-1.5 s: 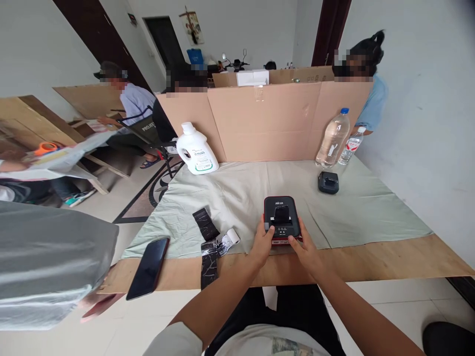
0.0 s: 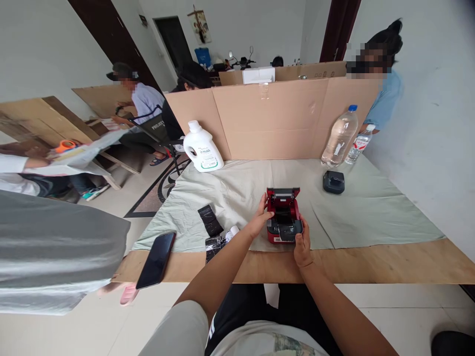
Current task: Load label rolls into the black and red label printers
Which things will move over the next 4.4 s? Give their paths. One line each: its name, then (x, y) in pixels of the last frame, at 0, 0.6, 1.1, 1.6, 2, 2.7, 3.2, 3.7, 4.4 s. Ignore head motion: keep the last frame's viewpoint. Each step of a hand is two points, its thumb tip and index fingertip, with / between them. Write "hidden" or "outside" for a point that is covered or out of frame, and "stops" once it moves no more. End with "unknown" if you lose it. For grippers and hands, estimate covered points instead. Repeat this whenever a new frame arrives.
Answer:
black label roll: (283, 215) (283, 212) (249, 213) (218, 217) stops
black label roll: (210, 220) (210, 220) (210, 220) (210, 220) (210, 220) (201, 223) (281, 230) (282, 224) (284, 225)
left hand: (273, 213)/(268, 194) (288, 213)/(285, 210) (248, 205)/(248, 199) (207, 205)/(204, 205) (186, 224)/(183, 222) (197, 216)/(197, 209) (278, 222)/(282, 212) (284, 217)/(284, 211) (280, 201)/(282, 196)
right hand: (299, 233)/(301, 216) (301, 230)/(300, 215) (301, 230)/(300, 216) (301, 230)/(300, 216) (301, 230)/(300, 216) (300, 230)/(300, 216) (280, 240)/(289, 217) (281, 238)/(280, 229) (281, 240)/(280, 234)

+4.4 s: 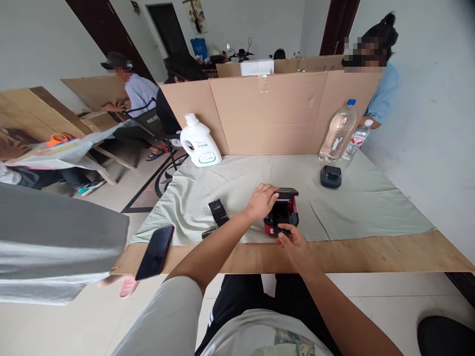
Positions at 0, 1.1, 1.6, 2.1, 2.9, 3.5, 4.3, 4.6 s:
red and black label printer: (281, 213) (281, 209) (248, 178) (227, 176) stops
small black label printer: (331, 177) (331, 177) (331, 177) (331, 177) (295, 196) (274, 215) stops
left hand: (278, 194)/(281, 190) (276, 234)/(266, 201) (247, 191)/(239, 171) (227, 185)/(216, 178) (277, 247)/(285, 234) (266, 215)/(267, 213) stops
right hand: (279, 231)/(278, 226) (287, 231)/(299, 205) (256, 193)/(260, 173) (251, 186)/(255, 175) (292, 203)/(304, 188) (273, 221)/(279, 209) (272, 226)/(278, 216) (275, 220)/(278, 215)

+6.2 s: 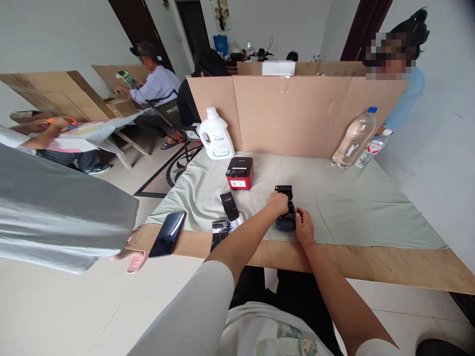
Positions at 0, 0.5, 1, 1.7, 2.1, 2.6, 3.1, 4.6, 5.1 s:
white roll with black labels: (237, 223) (237, 223) (237, 221) (255, 222) (279, 214) (286, 207) stops
dark bluish label roll: (256, 208) (218, 211) (212, 216) (202, 225) stops
left hand: (286, 210)/(286, 204) (219, 216)/(224, 206) (230, 216)/(234, 212) (266, 224)/(273, 210) (276, 223)/(287, 206) (280, 205)/(292, 207) (280, 206)/(284, 208) (287, 208)/(286, 205) (278, 193)/(282, 188)
right hand: (298, 214)/(296, 209) (298, 214)/(295, 211) (298, 214)/(295, 211) (297, 215)/(295, 211) (294, 219)/(292, 206) (282, 214)/(283, 209) (285, 214)/(284, 208) (282, 219)/(291, 209) (295, 212)/(294, 209)

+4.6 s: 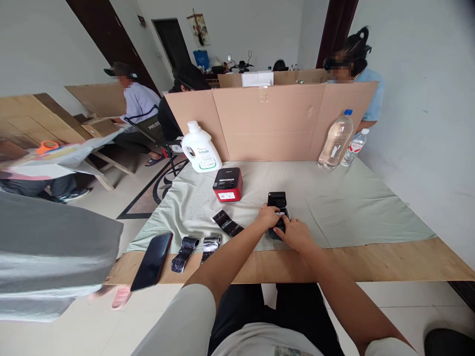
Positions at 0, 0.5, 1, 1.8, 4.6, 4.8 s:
red and black label printer: (228, 184) (228, 184) (228, 184) (228, 184) (283, 210) (283, 210)
small black label printer: (278, 216) (278, 220) (278, 221) (278, 220) (330, 180) (330, 180)
left hand: (279, 215)/(278, 213) (268, 202)/(272, 196) (279, 242)/(278, 218) (261, 227)/(263, 213) (271, 211)/(271, 196) (270, 215)/(274, 199)
right hand: (275, 228)/(283, 216) (288, 220)/(286, 216) (280, 236)/(281, 216) (269, 234)/(283, 211) (289, 212)/(297, 200) (289, 217)/(296, 203)

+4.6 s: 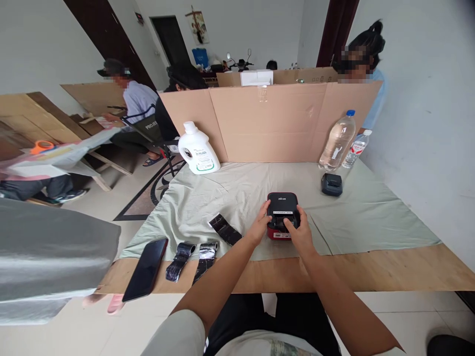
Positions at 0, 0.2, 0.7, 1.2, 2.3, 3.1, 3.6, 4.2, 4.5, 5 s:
black label roll: (225, 228) (225, 228) (225, 228) (225, 228) (225, 228) hidden hidden (287, 215) (287, 217) (283, 219)
black label roll: hidden hidden hidden (283, 213) (277, 215) (186, 240) stops
right hand: (288, 219)/(297, 205) (289, 224)/(296, 208) (291, 226)/(301, 213) (291, 225)/(301, 213) (298, 230)/(299, 217) (297, 230)/(298, 218) (296, 229)/(290, 221) (287, 230)/(286, 215) (288, 224)/(287, 212) (285, 227)/(278, 225)

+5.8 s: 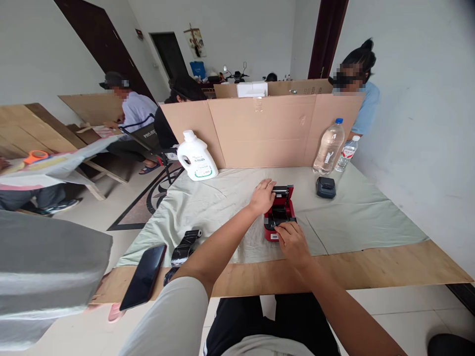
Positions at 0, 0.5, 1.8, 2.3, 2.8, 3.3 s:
red and black label printer: (280, 214) (281, 216) (252, 191) (223, 187) stops
small black label printer: (326, 187) (326, 187) (326, 187) (326, 187) (323, 184) (276, 220)
left hand: (273, 193)/(277, 185) (274, 217)/(278, 213) (244, 210)/(243, 188) (217, 200)/(211, 184) (280, 248)/(284, 232) (264, 239)/(269, 233)
right hand: (279, 231)/(274, 229) (279, 233)/(274, 230) (260, 206)/(261, 187) (235, 199)/(235, 183) (315, 188)/(330, 181) (272, 227)/(283, 211)

